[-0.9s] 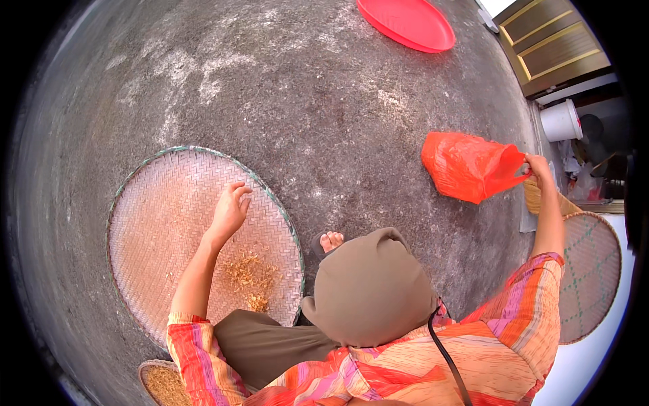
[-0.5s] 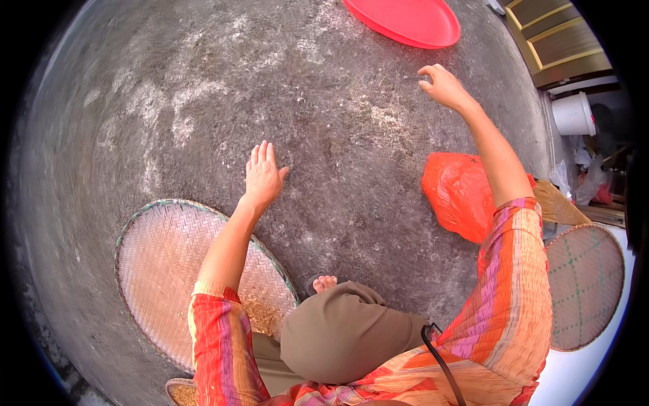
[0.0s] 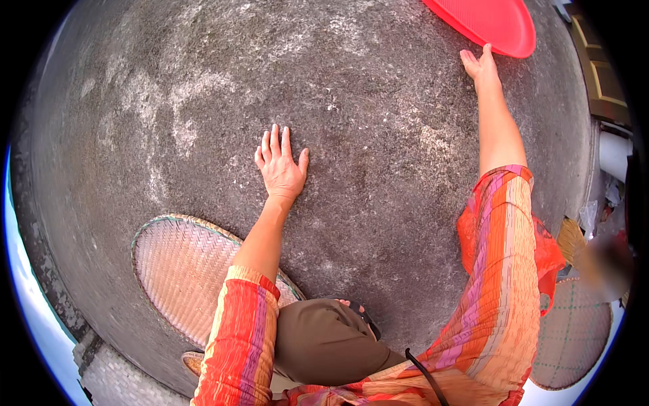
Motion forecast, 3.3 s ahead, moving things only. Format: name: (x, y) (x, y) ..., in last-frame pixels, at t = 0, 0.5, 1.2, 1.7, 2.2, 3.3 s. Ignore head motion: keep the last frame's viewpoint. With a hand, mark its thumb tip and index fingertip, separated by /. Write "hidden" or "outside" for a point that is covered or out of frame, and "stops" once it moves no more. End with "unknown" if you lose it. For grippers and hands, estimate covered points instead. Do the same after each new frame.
round red plastic sieve tray: (484, 17) outside (171, 389) outside (201, 394) (185, 394)
left hand: (304, 151)/(284, 129) (304, 155)/(284, 133) (245, 354)/(247, 343) (180, 324)/(155, 317) (191, 300)/(175, 295) (206, 299)/(190, 290)
right hand: (486, 44)/(475, 51) (463, 41)/(457, 38) (295, 252)/(282, 241) (253, 332)/(242, 323) (244, 321)/(239, 316) (242, 323)/(245, 310)

